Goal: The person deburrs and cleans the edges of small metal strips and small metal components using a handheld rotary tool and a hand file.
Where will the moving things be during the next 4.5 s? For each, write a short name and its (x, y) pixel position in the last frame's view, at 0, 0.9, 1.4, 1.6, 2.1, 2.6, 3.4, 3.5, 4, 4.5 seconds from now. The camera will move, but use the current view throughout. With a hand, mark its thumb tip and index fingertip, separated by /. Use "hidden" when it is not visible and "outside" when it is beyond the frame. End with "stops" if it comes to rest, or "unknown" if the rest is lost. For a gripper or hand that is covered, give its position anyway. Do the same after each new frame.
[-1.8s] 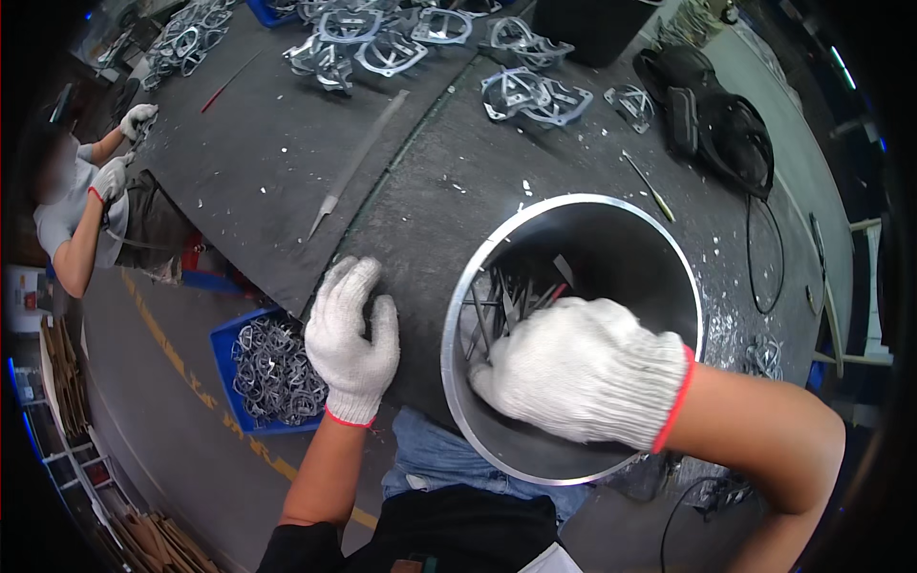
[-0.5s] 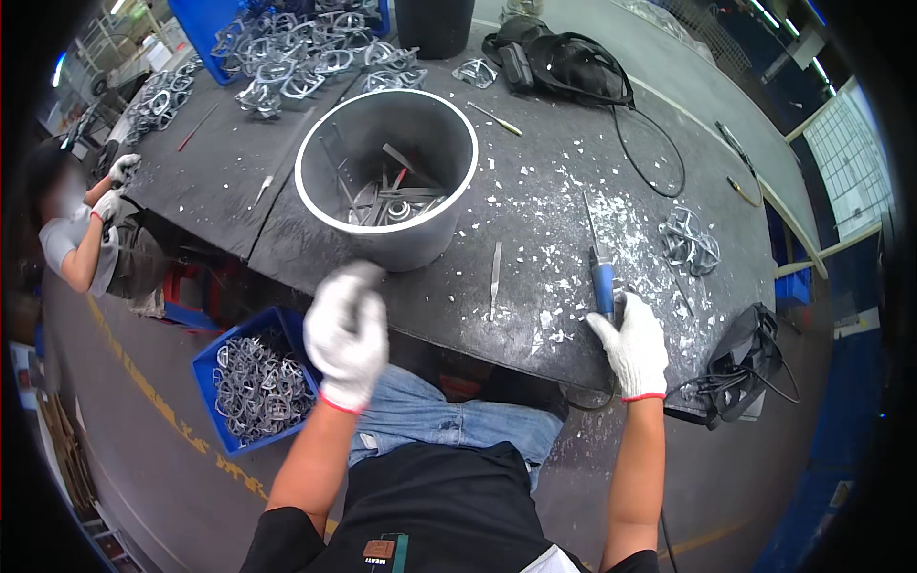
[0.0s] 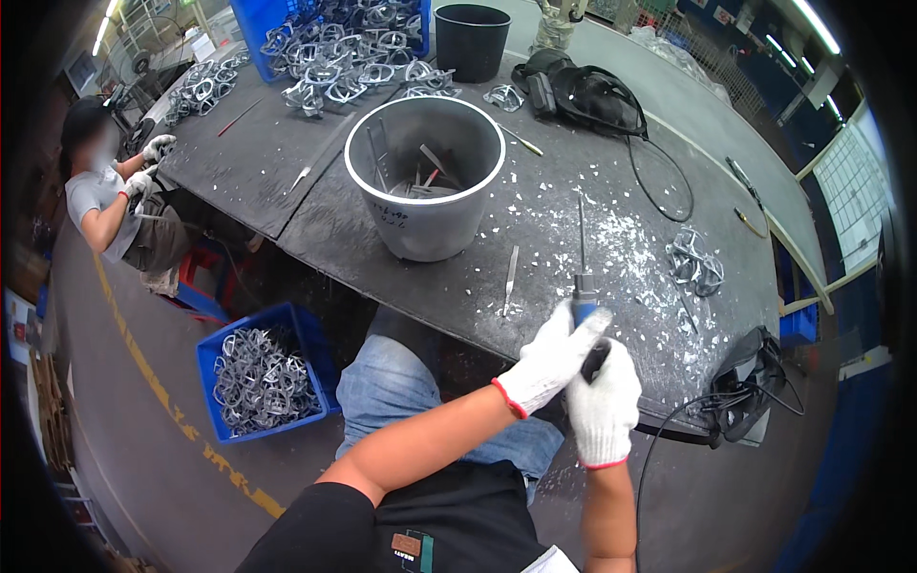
blue and black handheld power filing tool: (586, 322) (549, 349) (569, 312) (582, 317) (567, 313) (570, 311) (571, 310) (573, 308) (570, 309) (565, 308)
small hex key: hidden hidden hidden (609, 341) (593, 297) (582, 282) (590, 283) (591, 283) (596, 284) (585, 284)
flat metal file bit: (582, 232) (531, 249) (589, 262) (612, 267) (585, 235) (586, 236) (588, 235) (590, 235) (584, 235) (571, 234)
left hand: (602, 314)/(590, 314) (548, 340)/(564, 321) (598, 329)/(585, 307) (587, 343)/(563, 285) (582, 325)/(562, 262) (578, 325)/(563, 262) (584, 326)/(566, 261) (585, 325)/(568, 261) (583, 325)/(564, 263) (579, 319)/(554, 262)
right hand: (572, 359)/(598, 347) (617, 346)/(595, 353) (636, 372)/(630, 357) (620, 345)/(615, 327) (605, 300)/(606, 283) (584, 291)/(590, 271) (597, 300)/(591, 268) (603, 294)/(591, 264) (605, 280)/(610, 271) (594, 263)/(610, 258)

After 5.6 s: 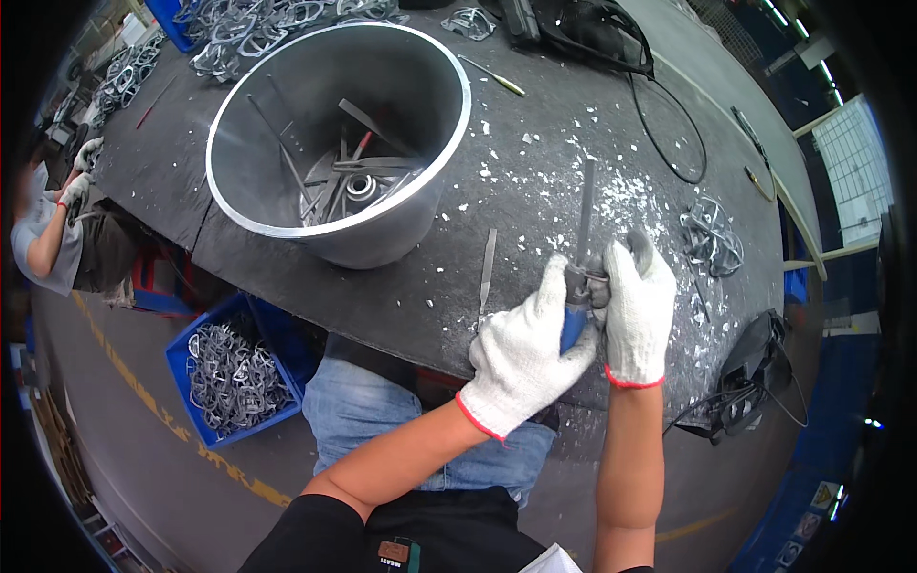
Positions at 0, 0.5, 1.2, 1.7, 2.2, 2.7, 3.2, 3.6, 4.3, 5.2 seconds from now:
blue and black handheld power filing tool: (575, 315) (585, 320) (580, 316) (577, 321) (576, 334) (577, 333) (564, 354) (575, 328) (569, 312) (571, 314)
small hex key: (596, 278) (611, 290) (598, 328) (587, 354) (613, 300) (588, 293) (558, 285) hidden hidden (598, 261)
flat metal file bit: (586, 211) (614, 221) (606, 208) (606, 220) (612, 224) (618, 215) (613, 221) (603, 220) (587, 217) (602, 186)
left hand: (586, 329)/(555, 251) (594, 335)/(577, 257) (590, 335)/(572, 257) (591, 340)/(574, 256) (575, 374)/(572, 258) (576, 375)/(573, 267) (575, 371)/(573, 300) (573, 362)/(568, 269) (588, 325)/(566, 262) (595, 331)/(570, 270)
right hand: (615, 243)/(612, 237) (633, 229)/(630, 199) (596, 275)/(600, 249) (595, 341)/(593, 311) (615, 321)/(630, 291) (617, 279)/(609, 250) (576, 352)/(570, 320) (617, 321)/(619, 306) (588, 226)/(594, 226) (601, 168)/(591, 203)

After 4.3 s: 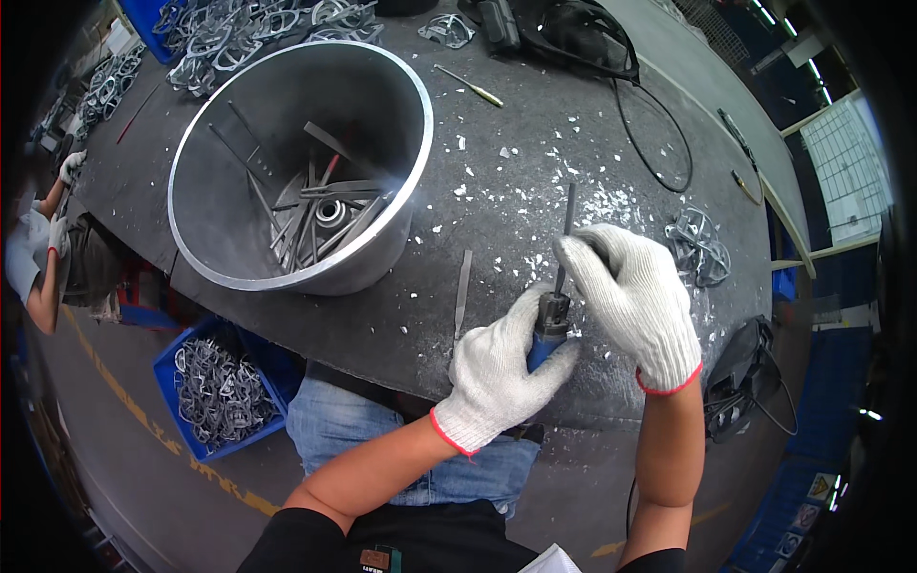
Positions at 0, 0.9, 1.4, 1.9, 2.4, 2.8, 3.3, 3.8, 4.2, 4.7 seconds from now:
blue and black handheld power filing tool: (547, 334) (549, 336) (546, 343) (580, 366) (558, 365) (550, 364) (545, 369) (543, 369) (542, 376) (563, 396)
flat metal file bit: (566, 236) (580, 203) (573, 250) (597, 273) (605, 275) (597, 291) (601, 298) (599, 300) (576, 318) (602, 172)
left hand: (568, 346)/(544, 282) (574, 353)/(548, 291) (571, 355)/(549, 291) (591, 387)/(565, 317) (582, 386)/(551, 318) (575, 382)/(547, 313) (572, 384)/(546, 318) (569, 385)/(543, 317) (570, 390)/(542, 320) (582, 415)/(566, 342)
right hand: (565, 248)/(573, 245) (581, 186)/(570, 221) (591, 211)/(573, 231) (607, 244)/(592, 253) (613, 258)/(599, 255) (610, 266)/(591, 274) (605, 271)/(596, 290) (604, 274)/(594, 287) (588, 287)/(570, 294) (614, 116)/(597, 159)

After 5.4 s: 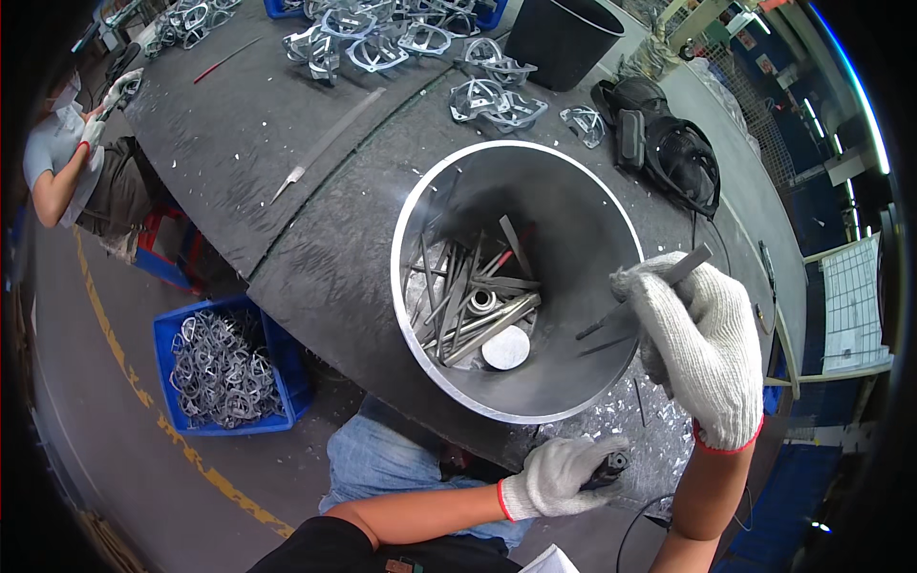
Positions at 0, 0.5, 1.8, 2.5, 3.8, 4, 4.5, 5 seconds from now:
blue and black handheld power filing tool: (608, 470) (602, 473) (577, 485) (587, 483) (596, 473) stops
flat metal file bit: (648, 291) (714, 294) (610, 343) stops
flat metal file bit: hidden hidden (564, 382) (650, 418) (662, 429) (661, 424) (668, 426) (677, 418)
left hand: (609, 490)/(621, 436) (613, 486)/(620, 438) (590, 502)/(598, 466) (598, 497)/(606, 458) (605, 492)/(612, 445) stops
right hand: (634, 283)/(629, 286) (740, 262)/(705, 276) (559, 393)/(571, 392) (636, 397)/(628, 404) (639, 442)/(642, 429) (640, 438)/(643, 426) (649, 426)/(642, 398) (663, 419)/(648, 402)

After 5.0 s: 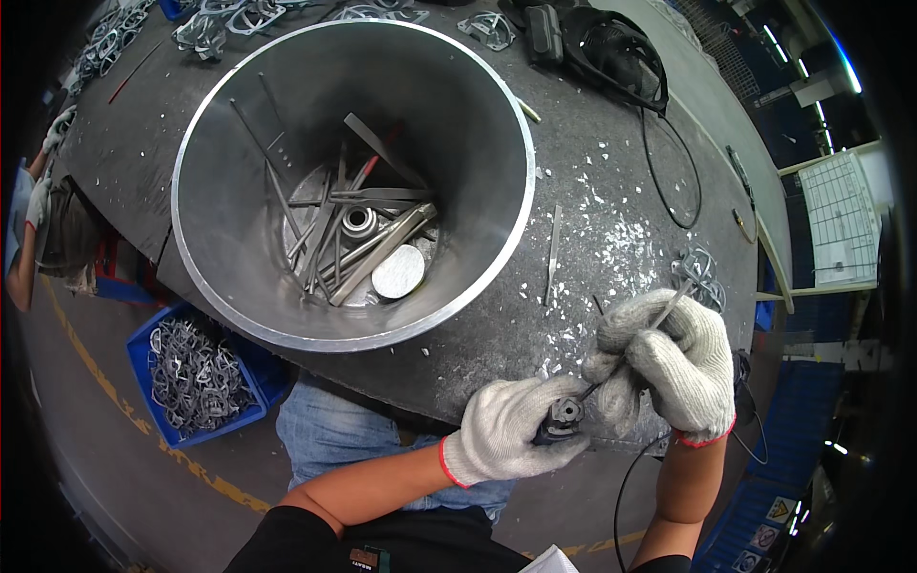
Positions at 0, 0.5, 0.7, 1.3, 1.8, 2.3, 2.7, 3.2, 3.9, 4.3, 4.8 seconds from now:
blue and black handheld power filing tool: (560, 421) (564, 422) (565, 419) (563, 426) (569, 450) (571, 431) (571, 420) (570, 418) (569, 404) (572, 398) (587, 407)
flat metal file bit: (642, 335) (630, 342) (614, 353) (640, 326) (667, 343) (644, 368) (629, 338) (629, 330) (679, 269) (719, 207) (577, 246)
left hand: (581, 440)/(578, 381) (580, 443)/(571, 386) (585, 440)/(571, 398) (582, 444)/(575, 385) (580, 461)/(583, 406) (582, 453)/(578, 397) (576, 451)/(574, 380) (586, 438)/(579, 384) (587, 421)/(577, 376) (589, 417)/(580, 357) (595, 430)/(596, 371)
right hand: (629, 339)/(605, 319) (608, 369)/(591, 357) (583, 382)/(571, 365) (652, 300)/(626, 309) (656, 350)/(623, 340) (598, 388)/(592, 370) (582, 367)/(581, 354) (588, 356)/(582, 358) (625, 311)/(605, 323) (725, 164)/(682, 129) (416, 202)/(397, 173)

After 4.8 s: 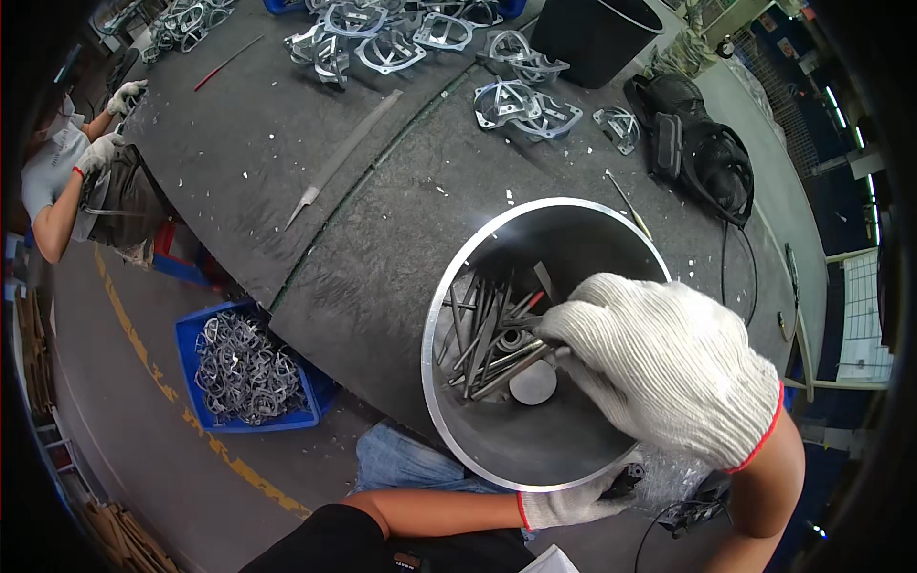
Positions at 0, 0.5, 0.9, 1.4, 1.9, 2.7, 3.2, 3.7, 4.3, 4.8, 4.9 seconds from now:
blue and black handheld power filing tool: (625, 480) (624, 480) (621, 478) (622, 478) (622, 476) (618, 481) (608, 478) (600, 480) (596, 476) stops
flat metal file bit: (675, 423) (594, 419) (537, 412) (543, 397) (521, 379) hidden hidden hidden hidden hidden hidden
tapered metal file bit: hidden hidden hidden hidden hidden hidden hidden hidden (694, 439) (651, 438) (650, 438)
left hand: (626, 497)/(638, 455) (625, 494)/(637, 452) (625, 499)/(639, 450) (631, 496)/(640, 452) (623, 495)/(633, 450) (631, 495)/(636, 460) (622, 492)/(631, 460) (617, 493)/(623, 465) (611, 493)/(615, 451) stops
right hand: (584, 369)/(569, 336) (535, 353)/(533, 309) (533, 362)/(526, 341) (581, 326)/(585, 306) (613, 353)/(593, 335) (498, 296)/(504, 292) (482, 290)/(480, 283) (505, 357)/(499, 316) (700, 437)/(705, 427) (689, 419)/(678, 418) (688, 421)/(677, 421)

